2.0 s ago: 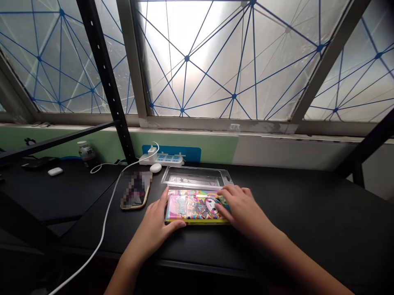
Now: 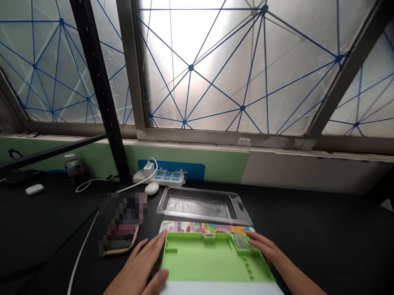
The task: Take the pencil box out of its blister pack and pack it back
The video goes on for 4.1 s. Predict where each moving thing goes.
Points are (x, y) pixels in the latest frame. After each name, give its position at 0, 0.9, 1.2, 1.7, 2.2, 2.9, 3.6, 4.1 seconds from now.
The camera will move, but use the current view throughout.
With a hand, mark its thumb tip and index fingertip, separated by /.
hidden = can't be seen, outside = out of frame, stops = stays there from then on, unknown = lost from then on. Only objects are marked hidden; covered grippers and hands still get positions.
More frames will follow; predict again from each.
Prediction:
green cartoon pencil box: (215, 261) (211, 219) (202, 205) (196, 204) (195, 203) (194, 206) (189, 222) (189, 222)
clear plastic blister tray: (203, 205) (203, 205) (203, 205) (203, 205) (203, 205) (198, 216) (194, 237) (194, 237)
colorful cardboard backing card: (211, 238) (211, 238) (211, 238) (211, 238) (216, 254) (242, 283) (287, 241) (294, 238)
left hand: (163, 272)/(167, 234) (181, 234)/(168, 194) (184, 208)/(175, 187) (203, 207)/(196, 191) (204, 202)/(197, 190) (203, 205)/(201, 195) (217, 221)/(210, 210) (216, 221)/(210, 209)

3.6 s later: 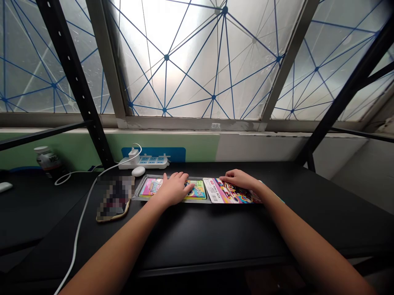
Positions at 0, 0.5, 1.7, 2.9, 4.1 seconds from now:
green cartoon pencil box: (173, 188) (173, 189) (202, 190) (197, 177) (195, 174)
clear plastic blister tray: (175, 189) (175, 190) (203, 190) (196, 179) (195, 177)
colorful cardboard backing card: (241, 191) (245, 188) (232, 190) (197, 182) (195, 180)
left hand: (193, 183)/(190, 179) (193, 184)/(189, 178) (182, 164)/(185, 166) (189, 184)/(184, 180) (190, 180)/(187, 164)
right hand: (219, 179)/(227, 185) (222, 176)/(231, 181) (220, 186)/(218, 179) (212, 182)/(212, 181) (206, 183)/(209, 169)

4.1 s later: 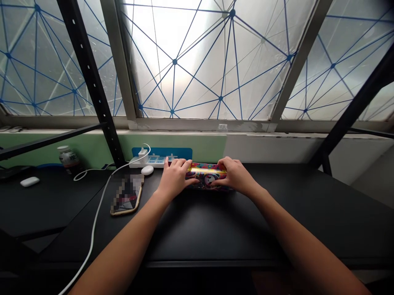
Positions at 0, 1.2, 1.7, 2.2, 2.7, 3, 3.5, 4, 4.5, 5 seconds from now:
green cartoon pencil box: (202, 174) (196, 185) (189, 183) (192, 183) (186, 178) (187, 175) (191, 175) (190, 177) (189, 175) (197, 188)
clear plastic blister tray: (202, 176) (197, 186) (188, 183) (193, 183) (185, 179) (187, 175) (193, 175) stops
colorful cardboard backing card: (202, 180) (201, 182) (225, 181) (229, 182) (264, 187) (227, 208) (201, 202) stops
left hand: (197, 180)/(194, 164) (198, 197)/(190, 173) (197, 194)/(190, 173) (196, 183)/(191, 173) (186, 178)/(184, 171) (188, 177)/(185, 173) (191, 178)/(189, 173) (187, 177)/(184, 173) (185, 176)/(180, 169) (176, 193)/(180, 184)
right hand: (213, 183)/(216, 169) (200, 200)/(194, 182) (226, 186)/(223, 183) (204, 194)/(196, 179) (239, 180)/(224, 170) (201, 216)/(187, 209) (171, 217)/(166, 203) (198, 176)/(199, 172) (199, 181)/(202, 170) (220, 192)/(216, 183)

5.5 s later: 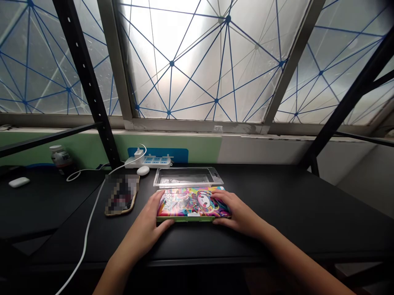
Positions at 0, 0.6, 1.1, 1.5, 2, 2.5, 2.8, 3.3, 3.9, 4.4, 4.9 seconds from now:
green cartoon pencil box: (192, 205) (195, 207) (195, 205) (195, 203) (196, 201) (190, 200) (189, 201) (188, 202) (192, 205) (193, 197) (193, 198)
left hand: (170, 218)/(165, 191) (172, 221)/(157, 185) (172, 216)/(157, 186) (170, 211)/(165, 194) (169, 210)/(168, 199) (167, 209)/(158, 185) (163, 205)/(160, 184) (159, 200)/(162, 193) (184, 233)/(180, 201) (165, 171)/(174, 172) (195, 213)/(195, 192)
right hand: (215, 222)/(211, 199) (221, 186)/(220, 187) (224, 213)/(223, 189) (223, 207)/(221, 195) (221, 193)/(225, 204) (191, 193)/(193, 191) (186, 187)/(187, 189) (203, 223)/(199, 214) (218, 232)/(209, 194) (219, 196)/(215, 189) (214, 210)/(210, 190)

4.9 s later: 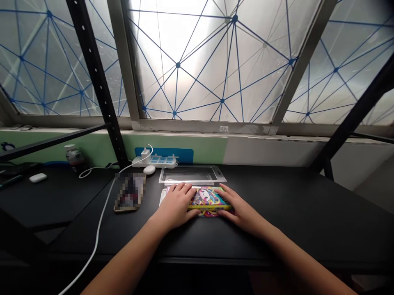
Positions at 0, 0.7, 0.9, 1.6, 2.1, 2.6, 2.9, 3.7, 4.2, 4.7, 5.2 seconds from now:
green cartoon pencil box: (198, 198) (192, 172) (190, 175) (191, 178) (190, 178) (187, 184) (188, 184) (193, 187) (198, 189) (202, 188) (196, 189)
clear plastic blister tray: (192, 175) (192, 175) (192, 175) (192, 175) (191, 179) (188, 184) (189, 184) (195, 187) (201, 189) (204, 189) (197, 189)
colorful cardboard backing card: (200, 203) (200, 203) (200, 203) (204, 207) (219, 221) (253, 192) (250, 190) (243, 193) (235, 192) (227, 190) (202, 187)
left hand: (199, 213)/(200, 192) (192, 178)/(190, 166) (194, 181)/(189, 172) (191, 180)/(189, 172) (192, 180)/(190, 174) (194, 183)/(190, 181) (194, 183)/(193, 176) (201, 182)/(198, 176) (189, 165)/(189, 168) (168, 155)/(182, 162) (193, 178)/(189, 171)
right hand: (219, 211)/(215, 191) (205, 178)/(204, 169) (205, 184)/(202, 175) (188, 228)/(182, 199) (191, 202)/(199, 202) (225, 180)/(233, 185) (224, 177)/(230, 183) (218, 177)/(223, 181) (213, 184)/(216, 182) (200, 184)/(204, 180) (195, 182)/(200, 181)

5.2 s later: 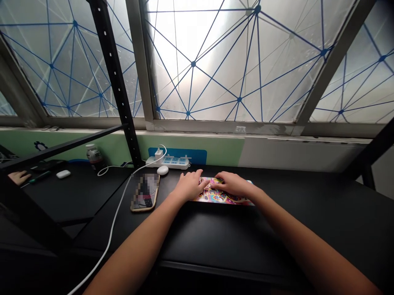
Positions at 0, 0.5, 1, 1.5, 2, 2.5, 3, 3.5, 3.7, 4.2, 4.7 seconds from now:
green cartoon pencil box: (212, 193) (217, 181) (209, 189) (213, 182) (216, 181) (209, 188) (207, 189) (206, 192) (205, 192) (206, 190) (203, 186)
clear plastic blister tray: (215, 193) (216, 183) (210, 190) (214, 184) (216, 182) (210, 189) (209, 190) (209, 192) (207, 193) (209, 190) (205, 187)
colorful cardboard backing card: (219, 191) (217, 186) (210, 198) (214, 188) (214, 178) (209, 185) (209, 187) (211, 189) (221, 190) (240, 191) (260, 195)
left hand: (209, 181)/(204, 174) (211, 186)/(208, 183) (210, 192)/(203, 177) (212, 193)/(212, 168) (216, 185)/(217, 169) (215, 197)/(210, 181) (213, 196)/(206, 175) (209, 205)/(206, 178) (209, 205)/(206, 178) (214, 182)/(208, 166) (209, 185)/(201, 174)
right hand: (211, 186)/(216, 184) (227, 188)/(227, 189) (220, 200)/(220, 194) (225, 191)/(225, 171) (227, 190)/(228, 179) (225, 197)/(218, 187) (217, 207)/(212, 186) (213, 211)/(208, 185) (227, 211)/(220, 188) (212, 208)/(212, 185) (235, 200)/(225, 185)

